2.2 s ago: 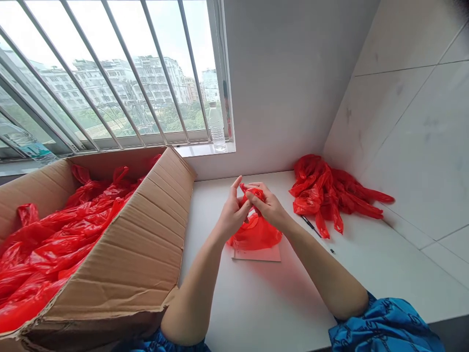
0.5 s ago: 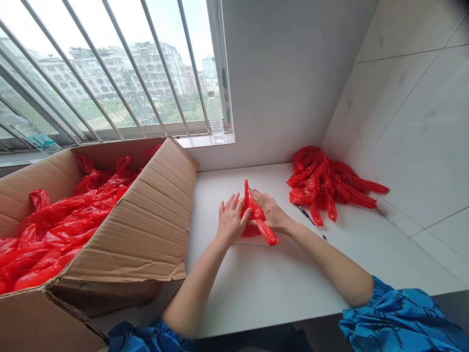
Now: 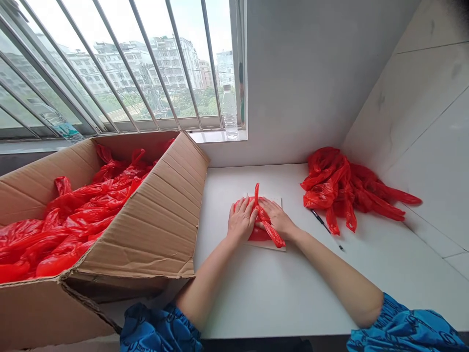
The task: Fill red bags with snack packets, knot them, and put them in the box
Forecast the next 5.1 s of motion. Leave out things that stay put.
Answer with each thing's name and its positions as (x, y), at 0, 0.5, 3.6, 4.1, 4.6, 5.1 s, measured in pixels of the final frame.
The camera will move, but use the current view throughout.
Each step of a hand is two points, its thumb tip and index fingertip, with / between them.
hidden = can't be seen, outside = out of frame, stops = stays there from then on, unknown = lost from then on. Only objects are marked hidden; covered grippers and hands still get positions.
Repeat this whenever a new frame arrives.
knotted red plastic bag: hidden hidden (320, 157) (307, 150) (244, 225) (258, 214)
right hand: (256, 223)/(255, 200) (255, 224)/(253, 204) (309, 167)/(308, 163) (322, 128)/(316, 129) (278, 192)/(275, 197) (268, 213)/(267, 215)

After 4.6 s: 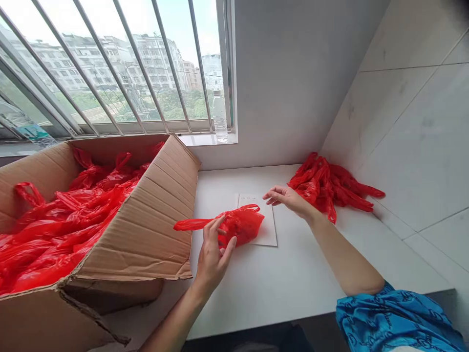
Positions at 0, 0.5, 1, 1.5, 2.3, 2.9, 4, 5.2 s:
knotted red plastic bag: (239, 225) (251, 214) (253, 214) (258, 220) (252, 216) (252, 217) (257, 219) (252, 205)
left hand: (233, 238)/(227, 217) (241, 225)/(245, 202) (250, 229)/(245, 211) (252, 211)/(248, 205) (247, 211)/(248, 201) (246, 211)/(247, 202) (247, 210)/(243, 198) (243, 203)/(240, 197)
right hand: (269, 192)/(266, 197) (261, 212)/(259, 215) (261, 215)/(260, 207) (263, 208)/(263, 204) (252, 220)/(252, 201) unknown

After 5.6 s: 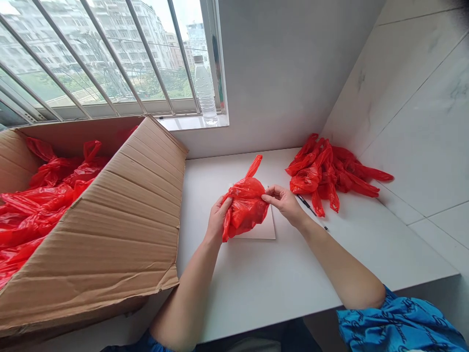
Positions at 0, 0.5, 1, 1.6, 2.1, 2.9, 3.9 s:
knotted red plastic bag: (246, 204) (244, 199) (249, 205) (251, 209) (263, 211) (262, 213) (259, 211)
left hand: (234, 196)/(236, 195) (233, 198)/(233, 189) (245, 203)/(248, 195) (238, 201)/(240, 194) (259, 218)/(256, 195) (257, 221)/(254, 200) (251, 214)/(256, 200)
right hand: (262, 196)/(264, 196) (264, 198)/(263, 189) (252, 208)/(253, 204) (266, 206)/(270, 203) (264, 203)/(260, 188) (254, 209)/(252, 196) (272, 206)/(266, 204)

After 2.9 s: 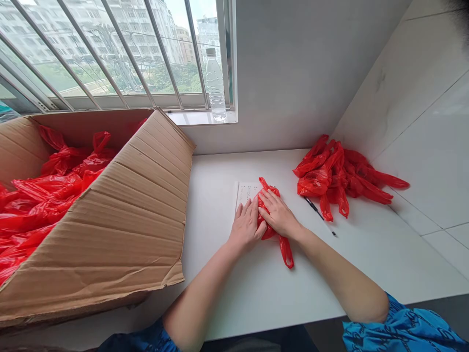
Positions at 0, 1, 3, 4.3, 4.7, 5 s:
left hand: (263, 221)/(260, 199) (257, 213)/(263, 200) unknown
right hand: (260, 209)/(258, 195) (279, 206)/(273, 204) (255, 221)/(253, 225) (323, 173)/(327, 173) (328, 177)/(330, 180) (321, 178)/(320, 175)

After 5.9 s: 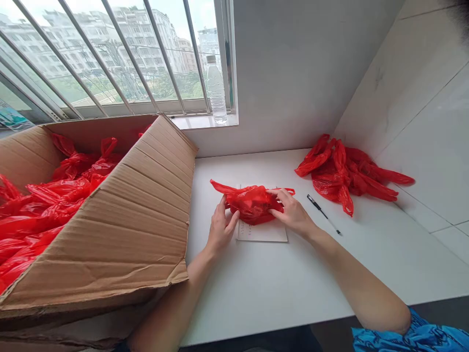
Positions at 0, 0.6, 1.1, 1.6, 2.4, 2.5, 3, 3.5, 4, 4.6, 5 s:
knotted red plastic bag: (253, 203) (255, 205) (255, 207) (247, 207) (265, 210) (268, 214) (259, 208) stops
left hand: (238, 212)/(228, 193) (236, 216)/(231, 218) (248, 221)/(251, 213) (232, 209)/(230, 210) (246, 220)/(253, 203) (253, 216)/(254, 200) (257, 214)/(248, 195) (255, 213)/(254, 195) (257, 217)/(255, 200) stops
right hand: (272, 209)/(266, 194) (286, 200)/(280, 193) (258, 217)/(260, 217) (278, 222)/(285, 226) (285, 218)/(297, 222) (286, 206)/(302, 217) (258, 212)/(259, 195) (269, 199)/(266, 195) (256, 211)/(255, 197) stops

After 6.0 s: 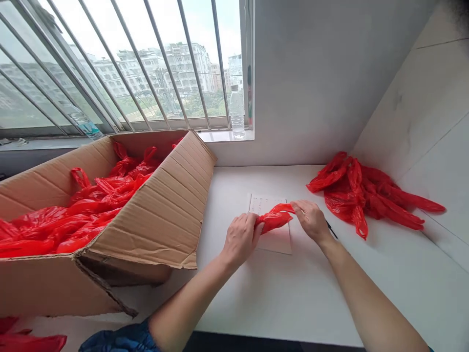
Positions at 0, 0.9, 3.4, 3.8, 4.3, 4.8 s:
knotted red plastic bag: (271, 219) (71, 160) hidden hidden hidden hidden
knotted red plastic bag: (347, 198) (347, 198) (347, 198) (342, 192) (353, 188) (269, 212)
left hand: (261, 223)/(259, 227) (63, 140)/(61, 156) unknown
right hand: (292, 204)/(287, 211) (269, 229)/(266, 226) (276, 213)/(274, 215) (346, 186)/(353, 184) (369, 192)/(368, 183) (283, 203)/(280, 198)

